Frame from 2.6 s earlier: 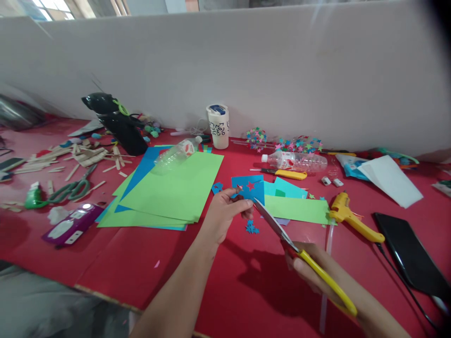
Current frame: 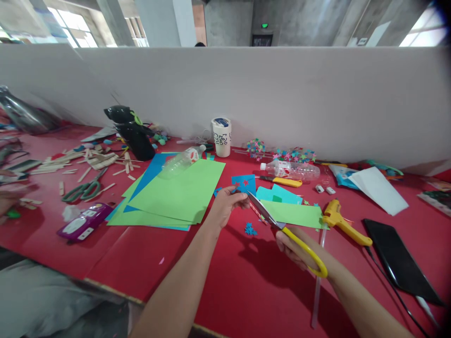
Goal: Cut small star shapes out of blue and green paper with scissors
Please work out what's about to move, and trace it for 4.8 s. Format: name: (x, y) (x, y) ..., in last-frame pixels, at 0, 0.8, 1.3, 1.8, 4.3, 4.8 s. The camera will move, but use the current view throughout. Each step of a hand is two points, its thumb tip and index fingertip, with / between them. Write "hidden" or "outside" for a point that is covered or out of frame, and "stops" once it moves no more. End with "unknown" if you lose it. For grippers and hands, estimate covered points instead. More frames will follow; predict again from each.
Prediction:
right hand: (277, 232)/(285, 251) (275, 232)/(285, 249) (274, 232)/(285, 249) (277, 233)/(283, 250) (268, 230)/(275, 250) (268, 230)/(276, 249)

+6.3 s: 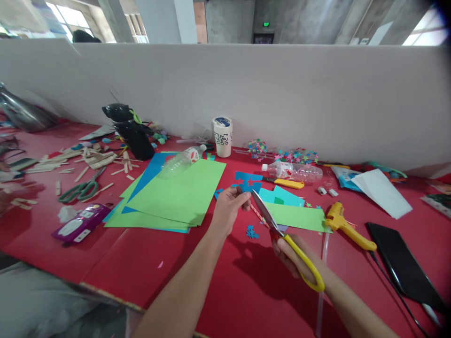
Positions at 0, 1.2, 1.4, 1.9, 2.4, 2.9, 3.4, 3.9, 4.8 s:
small blue paper with star cutouts: (249, 181) (256, 183) (257, 184) (259, 185) (259, 185) (259, 186) (258, 185) (258, 185) (254, 182)

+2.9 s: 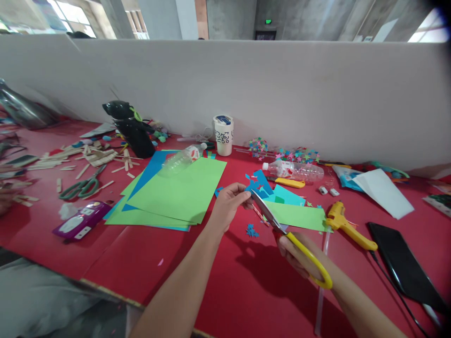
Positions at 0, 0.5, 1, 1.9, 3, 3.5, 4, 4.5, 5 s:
right hand: (279, 237)/(288, 256) (278, 237)/(287, 256) (280, 236)/(284, 255) (276, 234)/(279, 255) (276, 236)/(280, 254) (274, 236)/(284, 253) (273, 236)/(281, 254) (266, 241)/(282, 253) (275, 240)/(280, 258)

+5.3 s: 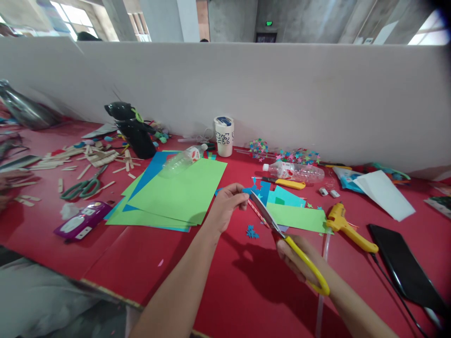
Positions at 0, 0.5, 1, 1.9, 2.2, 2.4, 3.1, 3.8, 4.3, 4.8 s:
small blue paper with star cutouts: (261, 192) (264, 192) (264, 194) (263, 197) (262, 199) (261, 199) (261, 198) (265, 194) (266, 195) (265, 200)

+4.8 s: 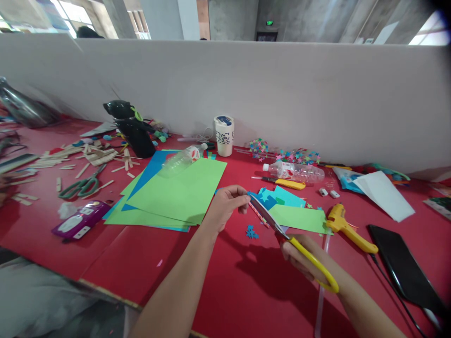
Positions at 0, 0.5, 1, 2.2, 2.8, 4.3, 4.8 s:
small blue paper with star cutouts: (266, 200) (265, 199) (265, 190) (266, 192) (266, 190) (266, 189) (266, 194)
right hand: (283, 242)/(290, 258) (281, 242)/(289, 257) (279, 240)/(283, 257) (277, 242)/(281, 260) (278, 244)/(281, 260) (274, 240)/(285, 257) (276, 239)/(283, 258)

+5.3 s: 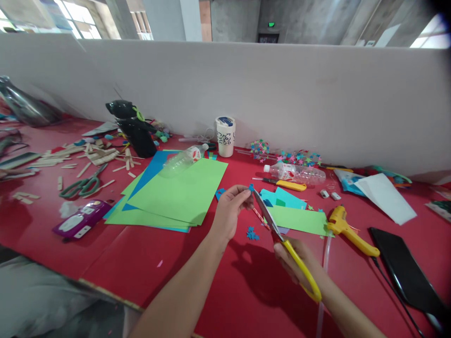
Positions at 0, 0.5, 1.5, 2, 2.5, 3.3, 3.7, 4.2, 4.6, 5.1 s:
right hand: (269, 247)/(285, 258) (278, 247)/(282, 262) (279, 245)/(286, 258) (278, 242)/(289, 258) (278, 243)/(287, 260) (280, 241)/(286, 261) (280, 242)/(288, 261) (276, 242)/(289, 262) (277, 242)/(290, 260) (284, 244)/(288, 261)

